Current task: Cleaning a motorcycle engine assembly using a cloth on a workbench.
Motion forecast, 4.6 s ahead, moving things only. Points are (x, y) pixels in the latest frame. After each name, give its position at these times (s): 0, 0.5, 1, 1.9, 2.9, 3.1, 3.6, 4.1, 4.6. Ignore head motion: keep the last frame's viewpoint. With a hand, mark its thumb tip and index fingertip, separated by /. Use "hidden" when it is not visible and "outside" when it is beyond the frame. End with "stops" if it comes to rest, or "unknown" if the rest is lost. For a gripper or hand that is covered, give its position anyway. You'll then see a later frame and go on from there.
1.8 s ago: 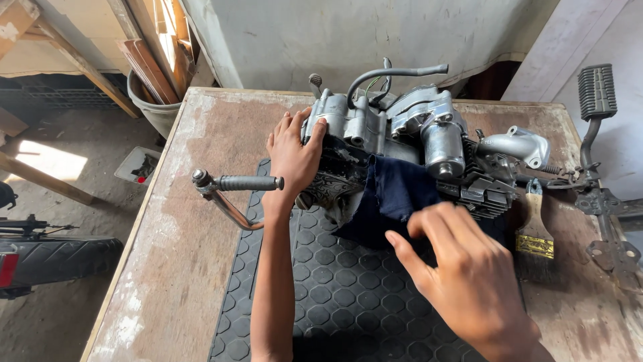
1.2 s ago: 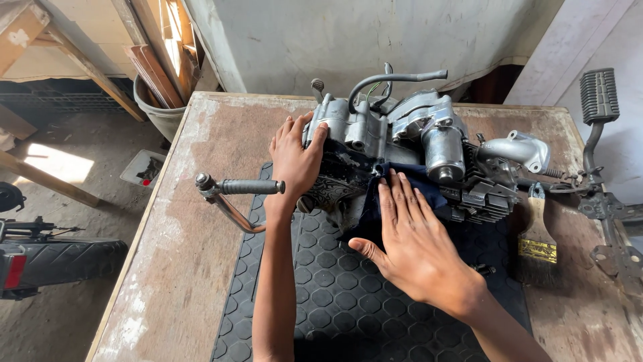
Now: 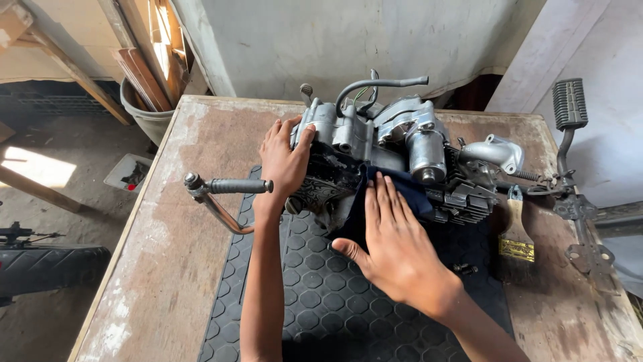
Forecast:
dark navy cloth: (386, 202) (376, 212) (377, 207) (369, 205) (371, 206) (373, 205) (372, 207) (375, 205) (380, 205)
right hand: (336, 242)/(373, 187) (321, 257)/(363, 199) (329, 243)/(372, 193) (334, 239)/(347, 187) (338, 241)/(356, 191) (338, 240)/(353, 189) (333, 246)/(346, 192) (326, 242)/(343, 190) (322, 242)/(336, 186)

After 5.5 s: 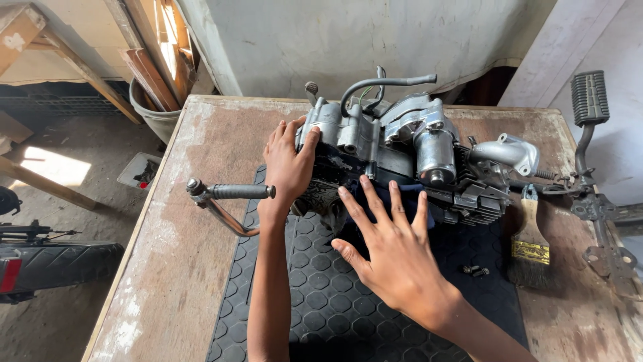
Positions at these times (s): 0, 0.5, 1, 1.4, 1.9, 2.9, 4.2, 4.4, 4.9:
dark navy cloth: (387, 209) (389, 210) (382, 214) (399, 207) (404, 196) (414, 200) (390, 199) (396, 199) (376, 213)
right hand: (335, 245)/(345, 189) (333, 243)/(341, 191) (358, 258)/(374, 206) (356, 236)/(392, 187) (357, 225)/(402, 175) (369, 224)/(413, 184) (342, 255)/(373, 195) (356, 248)/(384, 189) (374, 279)/(369, 223)

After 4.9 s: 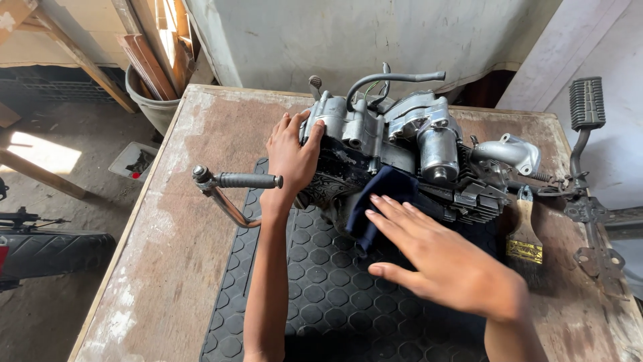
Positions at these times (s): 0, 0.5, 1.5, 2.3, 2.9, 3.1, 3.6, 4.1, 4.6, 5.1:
dark navy cloth: (382, 206) (376, 205) (366, 208) (388, 209) (391, 216) (379, 200) (376, 206) (384, 216) (384, 222) (372, 210)
left hand: (321, 124)/(309, 115) (315, 130)/(308, 121) (309, 122)/(307, 127) (310, 121)/(310, 124) (309, 123)/(311, 118) (311, 123)/(309, 113) (319, 129)/(311, 124) (305, 130)/(312, 121) (305, 136)/(311, 119) (305, 138)/(311, 118)
right hand: (378, 270)/(374, 216) (370, 268)/(355, 215) (353, 248)/(339, 201) (373, 258)/(366, 217) (383, 242)/(378, 208) (365, 242)/(345, 210) (361, 232)/(350, 204) (383, 257)/(368, 221) (388, 261)/(372, 223) (365, 249)/(347, 219)

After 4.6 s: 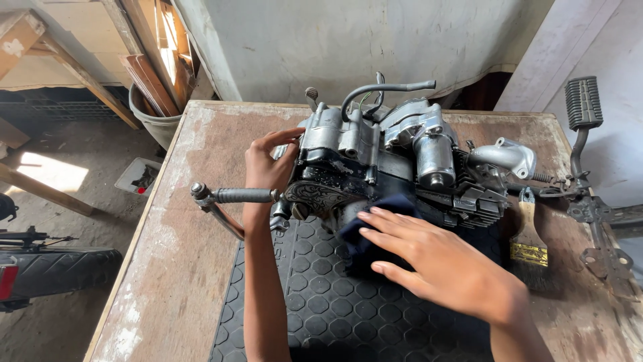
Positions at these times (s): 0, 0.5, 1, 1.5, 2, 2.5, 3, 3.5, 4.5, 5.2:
dark navy cloth: (376, 229) (364, 218) (354, 212) (352, 218) (362, 219) (379, 219) (379, 215) (379, 219) (353, 225) (357, 219)
left hand: (295, 146)/(301, 129) (297, 148)/(302, 128) (299, 144)/(306, 128) (293, 156)/(302, 111) (298, 167)/(319, 119) (300, 165)/(321, 123) (299, 170)/(323, 122) (299, 168)/(328, 131) (300, 169)/(329, 130) (300, 164)/(327, 134)
right hand: (380, 269)/(364, 231) (357, 258)/(339, 228) (335, 253)/(325, 234) (331, 260)/(313, 231) (344, 268)/(333, 230) (367, 262)/(346, 222) (379, 240)/(353, 236) (374, 226)/(358, 227) (342, 212)/(339, 215) (350, 245)/(342, 213)

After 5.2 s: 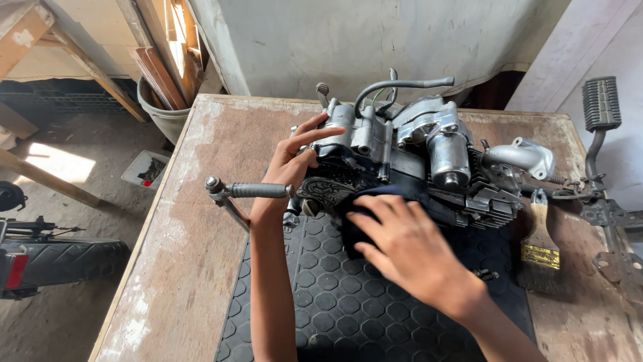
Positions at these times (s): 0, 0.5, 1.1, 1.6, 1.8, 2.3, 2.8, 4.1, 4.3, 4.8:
dark navy cloth: (370, 219) (368, 215) (366, 237) (383, 218) (386, 212) (382, 205) (389, 209) (392, 213) (383, 207) (365, 199)
left hand: (312, 162)/(340, 132) (311, 165)/(342, 128) (319, 164)/(347, 123) (323, 140)/(344, 126) (312, 129)/(339, 122) (316, 132)/(337, 121) (324, 136)/(341, 123) (336, 146)/(343, 122) (336, 146)/(343, 122) (331, 140)/(342, 121)
right hand: (362, 246)/(354, 212) (356, 243)/(341, 227) (346, 238)/(343, 230) (364, 246)/(349, 225) (360, 256)/(347, 230) (348, 251)/(330, 212) (350, 259)/(337, 191) (355, 267)/(356, 204) (345, 252)/(350, 191) (335, 244)/(337, 186)

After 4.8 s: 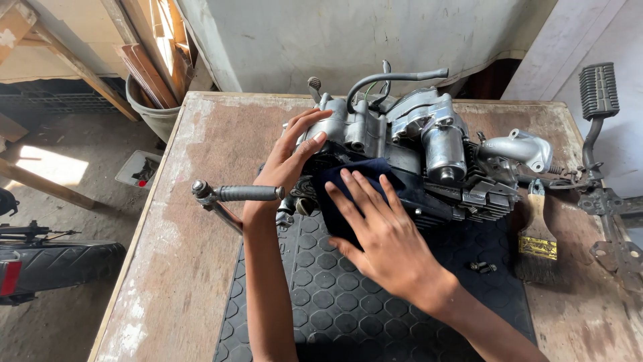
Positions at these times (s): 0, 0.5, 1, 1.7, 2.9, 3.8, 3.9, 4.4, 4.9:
dark navy cloth: (360, 196) (368, 204) (361, 201) (366, 220) (366, 224) (354, 224) (355, 228) (355, 225) (358, 221)
right hand: (331, 242)/(331, 183) (344, 239)/(347, 186) (346, 233)/(345, 175) (357, 271)/(358, 218) (364, 264)/(356, 225) (334, 243)/(331, 234) (339, 244)/(336, 233) (334, 249)/(333, 240) (338, 239)/(332, 234)

